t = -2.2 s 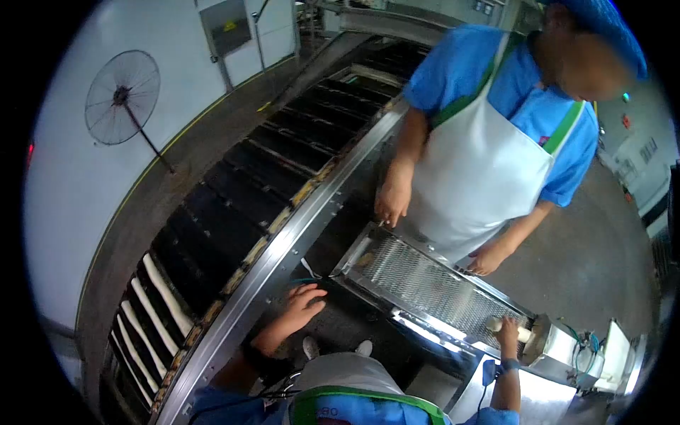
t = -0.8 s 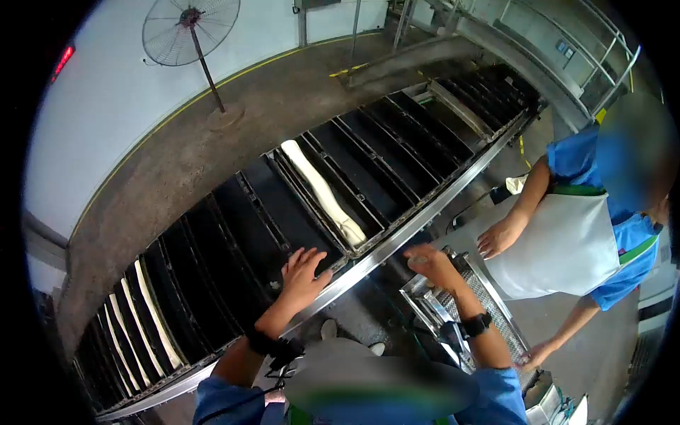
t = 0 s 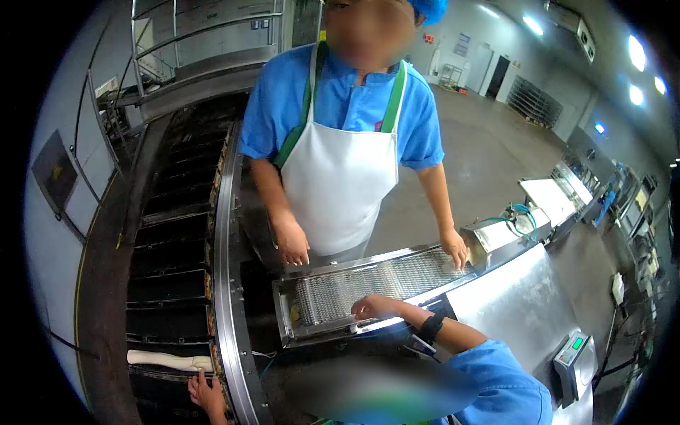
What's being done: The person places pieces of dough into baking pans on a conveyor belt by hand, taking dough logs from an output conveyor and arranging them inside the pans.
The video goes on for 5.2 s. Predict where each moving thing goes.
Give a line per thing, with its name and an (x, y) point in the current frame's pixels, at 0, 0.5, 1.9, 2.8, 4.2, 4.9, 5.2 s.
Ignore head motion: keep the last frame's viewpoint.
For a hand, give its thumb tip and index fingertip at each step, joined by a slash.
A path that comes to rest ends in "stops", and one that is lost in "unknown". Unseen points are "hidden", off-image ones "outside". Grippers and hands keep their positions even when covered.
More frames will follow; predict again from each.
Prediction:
long white dough log: hidden hidden (475, 250) (454, 255) (121, 374) (150, 353) (151, 355)
left hand: (216, 382)/(202, 375) (226, 383)/(208, 373) (231, 375)/(211, 368) (241, 373)/(220, 362) (212, 374)/(199, 371) (222, 371)/(204, 366) (214, 381)/(195, 375)
right hand: (356, 319)/(353, 314) (382, 308)/(379, 303) (442, 290)/(446, 282) (445, 264)/(451, 261) (150, 363)/(131, 359) (190, 344)/(191, 345) (196, 350)/(186, 350)

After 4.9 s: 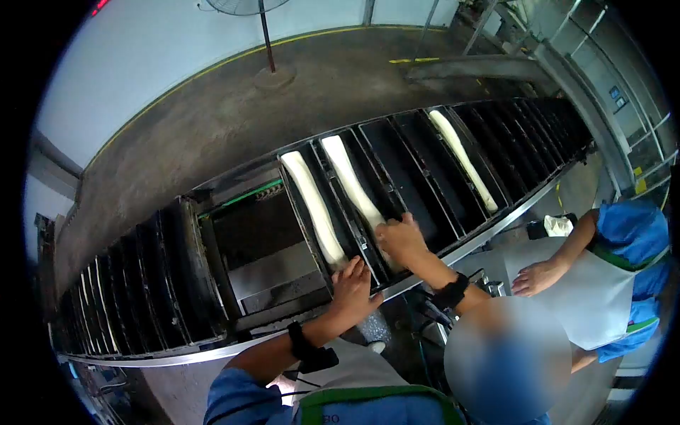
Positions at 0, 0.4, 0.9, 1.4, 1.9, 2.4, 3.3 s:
long white dough log: (354, 189) (354, 194) (375, 308) stops
left hand: (378, 294)/(366, 266) (357, 292)/(348, 261) (299, 319)/(300, 312) (317, 333)/(316, 317) (292, 319)/(293, 302) (316, 293)/(299, 266) (345, 247)/(335, 219)
right hand: (387, 236)/(382, 234) (382, 246)/(372, 232) (443, 384)/(455, 370) outside outside (485, 414)/(488, 416) outside

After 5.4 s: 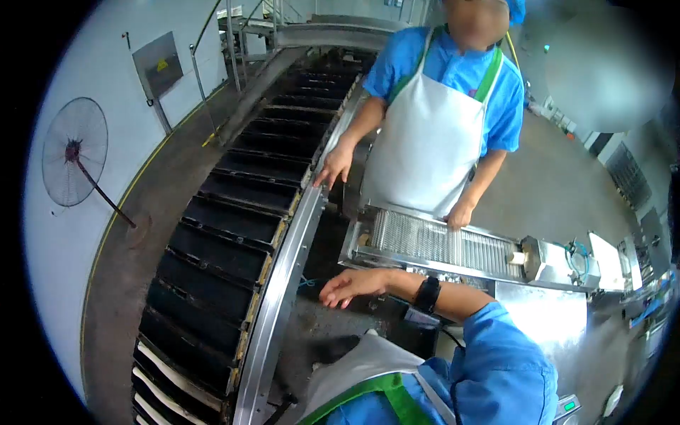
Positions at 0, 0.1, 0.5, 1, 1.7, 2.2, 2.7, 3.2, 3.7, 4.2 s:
long white dough log: (516, 258) (516, 258) (516, 258) (497, 249) (482, 218) (317, 124) (239, 208) stops

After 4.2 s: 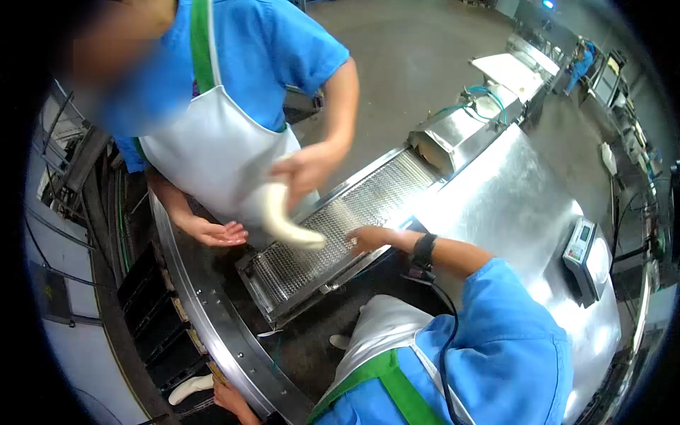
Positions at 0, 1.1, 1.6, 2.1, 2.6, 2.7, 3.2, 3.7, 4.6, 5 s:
long white dough log: hidden (432, 180) (419, 186) (393, 201) (395, 203) (394, 208) (294, 258) (169, 363) stops
left hand: (227, 381)/(213, 375) (243, 380)/(220, 377) (242, 382)/(219, 377) (243, 382)/(220, 381) (246, 385)/(221, 379) (246, 386)/(221, 380) (236, 384)/(216, 375) outside/(222, 424) (234, 388)/(214, 379) (244, 382)/(215, 375)
right hand: (353, 253)/(347, 241) (411, 208)/(420, 198) (405, 186)/(416, 186) (403, 183)/(410, 182) (406, 205)/(406, 197) (407, 205)/(407, 200) (302, 250)/(288, 236) (165, 350)/(157, 338) (225, 303)/(207, 286) (359, 271)/(356, 265)

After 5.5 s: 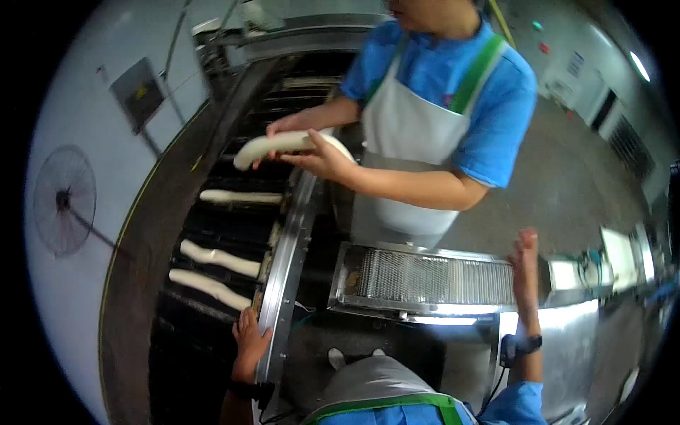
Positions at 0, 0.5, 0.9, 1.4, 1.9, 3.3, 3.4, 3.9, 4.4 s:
long white dough log: hidden hidden (527, 238) (516, 263) (519, 252) (252, 223) stops
left hand: (270, 331)/(247, 309) (259, 318)/(237, 297) (271, 289)/(256, 266) (272, 313)/(253, 299) (262, 337)/(241, 321) unknown
right hand: (528, 254)/(531, 232) (533, 195)/(529, 188) (511, 215)/(509, 217) (507, 261)/(510, 260) (525, 244)/(518, 245) unknown

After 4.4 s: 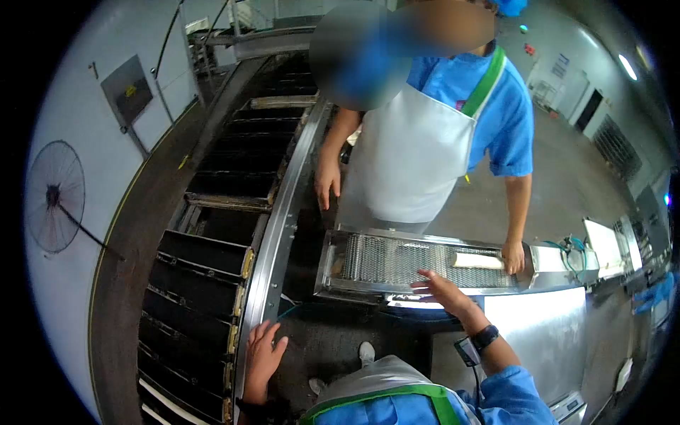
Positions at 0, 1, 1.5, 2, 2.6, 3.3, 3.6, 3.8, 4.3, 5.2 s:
long white dough log: hidden hidden hidden (478, 225) (306, 156) (215, 224) (225, 224) (220, 223) (231, 212) (231, 212)
left hand: (285, 342)/(275, 327) (272, 276)/(251, 259) (255, 269)/(232, 254) (244, 253)/(223, 261) (252, 244)/(237, 253) (254, 243)/(241, 249) (257, 248)/(243, 251) (251, 239)/(239, 245) (257, 243)/(256, 237) (269, 231)/(269, 229)
right hand: (434, 272)/(419, 274) (494, 270)/(491, 272) (493, 259)/(495, 250) (475, 231)/(476, 224) (332, 148)/(326, 148) (240, 227)/(231, 218) (244, 221)/(237, 218) (241, 220)/(237, 216) (275, 212)/(266, 200) (433, 228)/(436, 228)

